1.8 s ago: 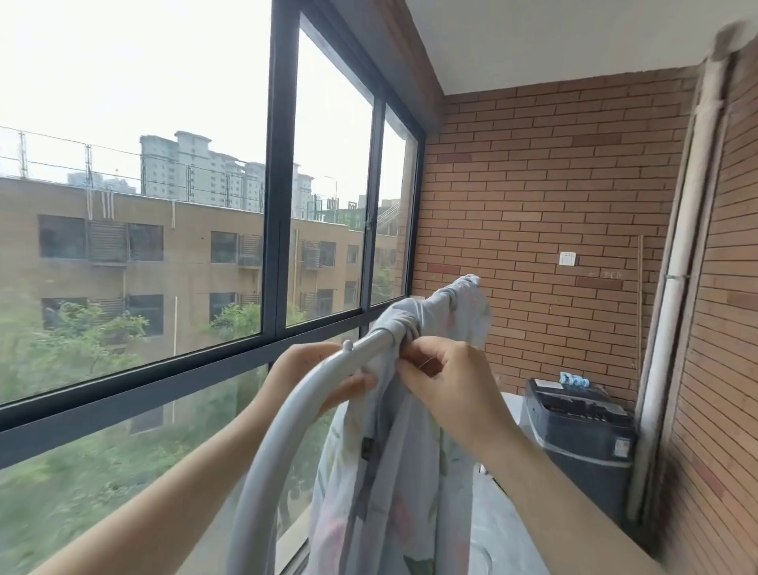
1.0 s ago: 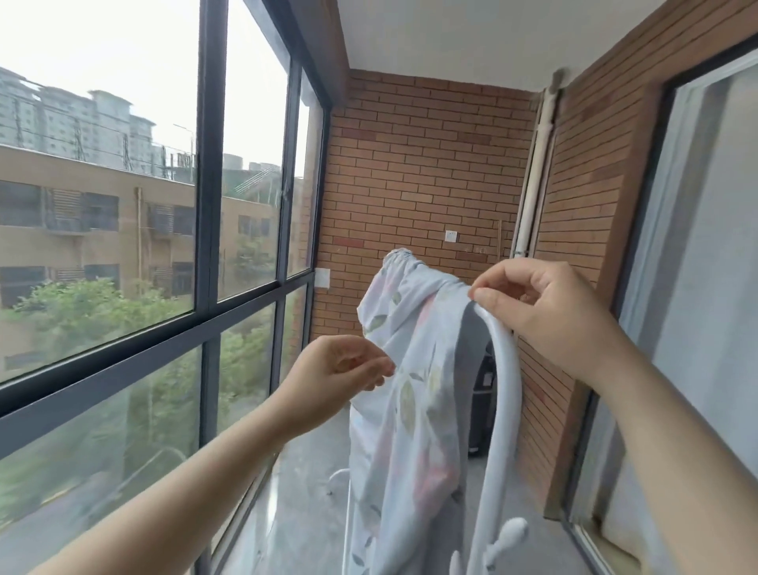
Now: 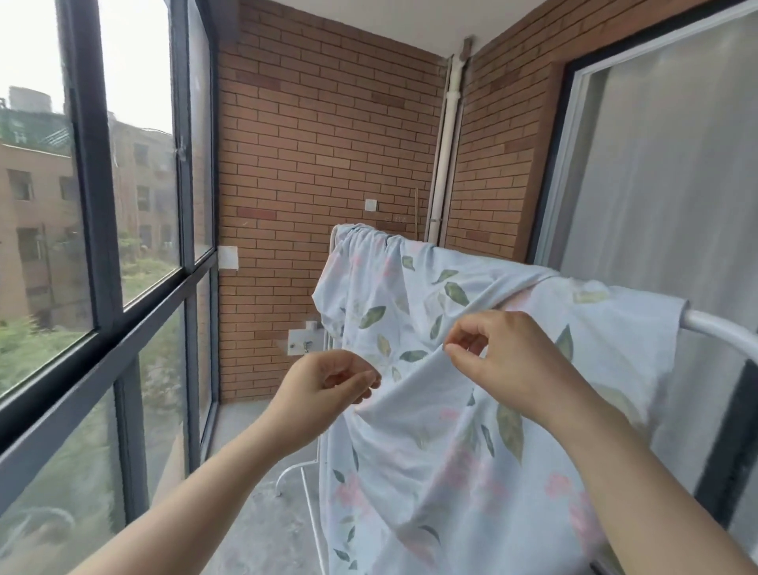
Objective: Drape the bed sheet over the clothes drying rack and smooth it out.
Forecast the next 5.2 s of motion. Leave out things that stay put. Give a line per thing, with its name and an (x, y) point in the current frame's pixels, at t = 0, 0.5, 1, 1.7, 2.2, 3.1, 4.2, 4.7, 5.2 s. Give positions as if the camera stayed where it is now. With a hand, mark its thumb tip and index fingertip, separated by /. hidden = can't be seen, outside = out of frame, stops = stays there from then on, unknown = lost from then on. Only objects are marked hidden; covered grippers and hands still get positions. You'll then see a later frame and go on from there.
light blue floral bed sheet: (468, 427) (468, 427) (468, 427) (468, 427) (468, 427) (411, 458) (400, 457) (395, 466) (406, 491)
left hand: (370, 375)/(375, 383) (370, 347)/(373, 354) (368, 355)/(368, 361) (359, 392)/(369, 383) (374, 400)/(388, 387) (373, 489)/(380, 472) (362, 463)/(359, 452) (366, 475)/(365, 478) (383, 507)/(380, 512)
right hand: (450, 345)/(447, 354) (418, 336)/(415, 342) (395, 351)/(392, 354) (363, 388)/(361, 384) (389, 409)/(411, 390) (385, 508)/(394, 490) (386, 494)/(389, 487) (387, 515)/(385, 524) (402, 555)/(398, 557)

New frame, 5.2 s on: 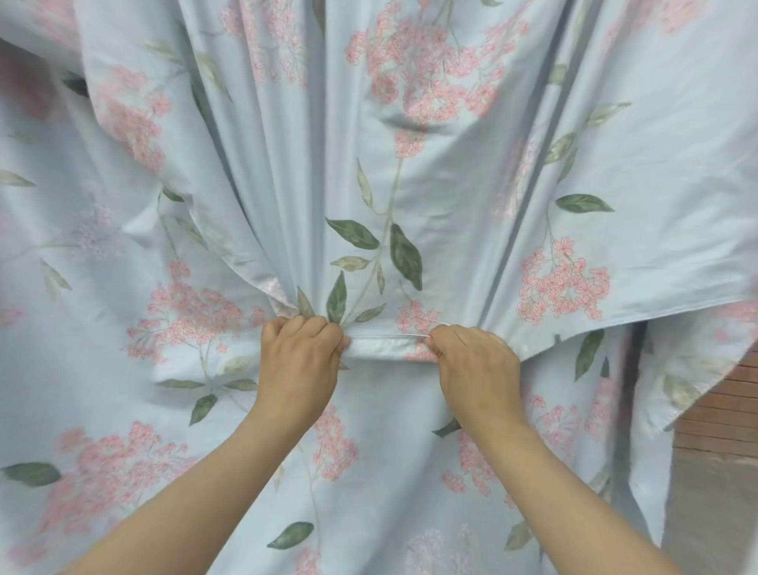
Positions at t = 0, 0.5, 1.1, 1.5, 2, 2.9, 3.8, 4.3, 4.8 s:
light blue floral bed sheet: (379, 261) (379, 323) (372, 359) (371, 375) (364, 380) (384, 367) (447, 365) (474, 361) (475, 369)
left hand: (333, 332)/(327, 351) (335, 412)/(330, 427) (333, 458)/(328, 475) (332, 478)/(327, 496) (335, 497)/(330, 516) (351, 534)/(337, 556) (516, 475)/(488, 425) (537, 466)/(517, 414) (606, 544)/(574, 478)
right hand: (453, 341)/(445, 356) (442, 434)/(435, 442) (434, 479)/(423, 486) (429, 496)/(420, 504) (418, 536)/(418, 539) (425, 536)/(431, 551) (555, 454)/(558, 407) (632, 439)/(679, 406) (603, 473)/(606, 496)

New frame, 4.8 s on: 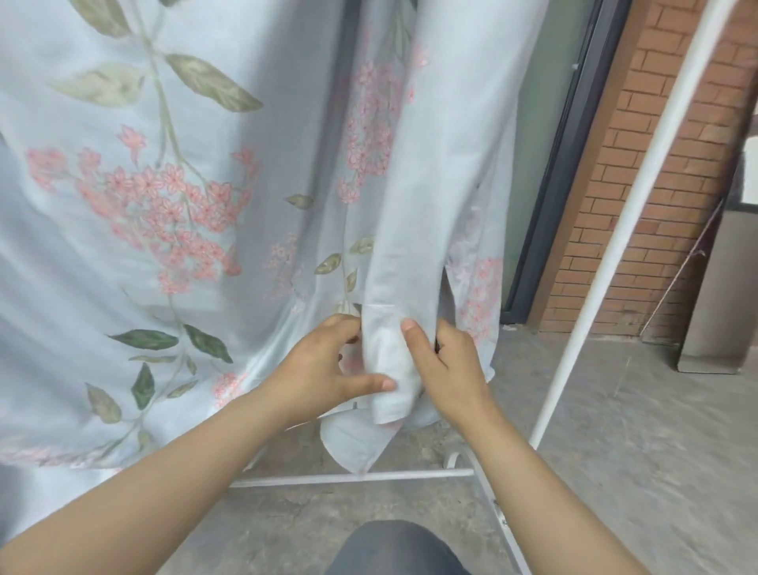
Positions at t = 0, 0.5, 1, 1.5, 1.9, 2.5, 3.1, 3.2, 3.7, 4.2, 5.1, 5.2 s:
light blue floral bed sheet: (267, 219) (255, 204) (245, 210) (244, 214) (155, 191) (155, 191) outside outside outside outside outside outside
left hand: (397, 383)/(386, 333) (298, 342)/(281, 347) (283, 388)/(274, 393) (304, 367)/(292, 330) (126, 357)/(127, 333) outside outside outside outside outside outside outside
right hand: (403, 321)/(401, 340) (395, 240)/(403, 206) (399, 316)/(414, 340) (390, 336)/(420, 322) (188, 322)/(192, 297) outside outside outside outside outside outside outside

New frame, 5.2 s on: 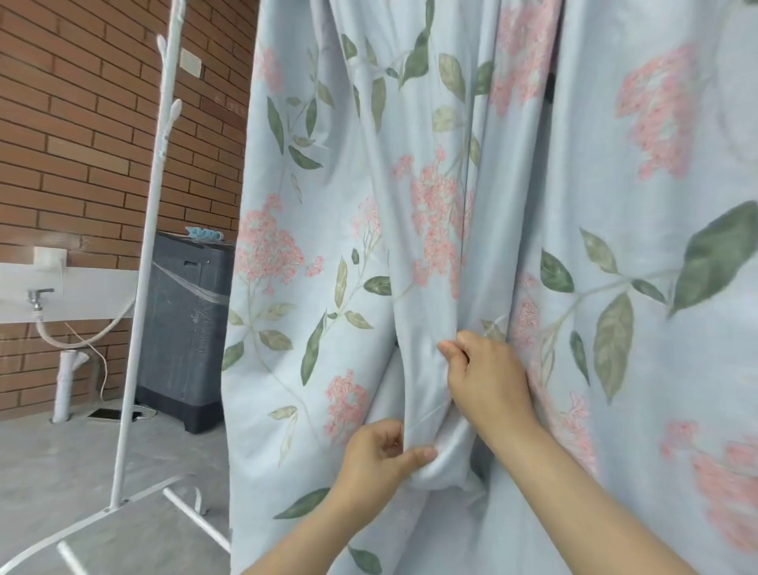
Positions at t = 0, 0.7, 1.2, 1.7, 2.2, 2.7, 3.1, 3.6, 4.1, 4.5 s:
light blue floral bed sheet: (497, 267) (506, 265) (523, 271) (522, 265) (520, 281) (519, 277) (533, 280) (525, 257) (527, 247) (513, 248)
left hand: (441, 450)/(418, 455) (399, 290)/(394, 294) (405, 401)/(409, 395) (407, 406)/(389, 435) (391, 252)/(405, 265) (390, 335)/(385, 331) (430, 386)/(417, 396) (359, 302)/(377, 311) (341, 206)/(362, 222) (302, 312)/(303, 321)
right hand: (445, 339)/(463, 365) (467, 350)/(483, 378) (426, 345)/(425, 349) (419, 284)/(446, 306) (432, 393)/(469, 414) (480, 377)/(476, 371) (387, 277)/(410, 270) (478, 295)/(462, 293) (473, 295)/(451, 291) (509, 297)/(491, 299)

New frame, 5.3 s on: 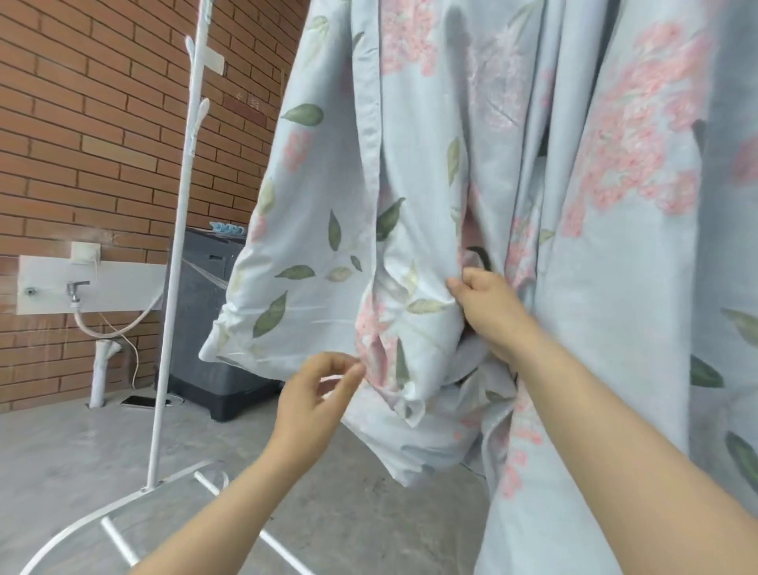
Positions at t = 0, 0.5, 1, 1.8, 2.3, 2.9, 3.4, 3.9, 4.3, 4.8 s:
light blue floral bed sheet: (509, 237) (515, 238) (505, 235) (495, 254) (495, 249) (453, 289) stops
left hand: (364, 365)/(363, 373) (395, 210)/(380, 219) (377, 312)/(367, 295) (331, 399)/(320, 396) (360, 433)/(342, 447) (357, 420)/(355, 413) (380, 378)/(376, 369) (363, 327)/(360, 323) (373, 58)/(365, 48) unknown
right hand: (445, 279)/(454, 299) (463, 288)/(463, 314) (444, 302)/(448, 279) (428, 370)/(452, 334) (338, 296)/(361, 262) (409, 376)/(403, 341) (432, 361)/(423, 328) (412, 335)/(400, 326) (482, 113)/(456, 104) outside

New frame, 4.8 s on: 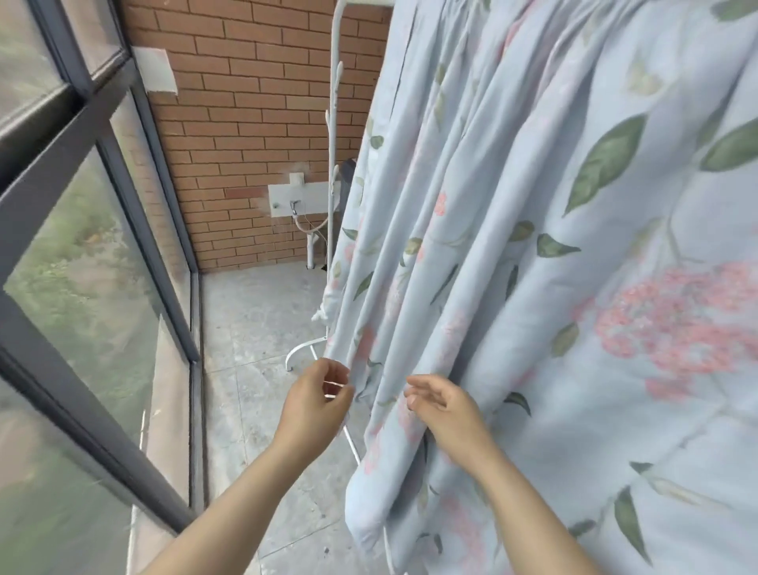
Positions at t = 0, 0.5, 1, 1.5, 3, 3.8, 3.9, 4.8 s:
light blue floral bed sheet: (533, 273) (533, 273) (533, 273) (533, 273) (682, 522) outside outside outside
left hand: (346, 383)/(348, 378) (450, 503)/(452, 502) outside outside outside outside outside outside
right hand: (409, 398)/(405, 381) (544, 537)/(542, 516) outside outside outside outside outside outside

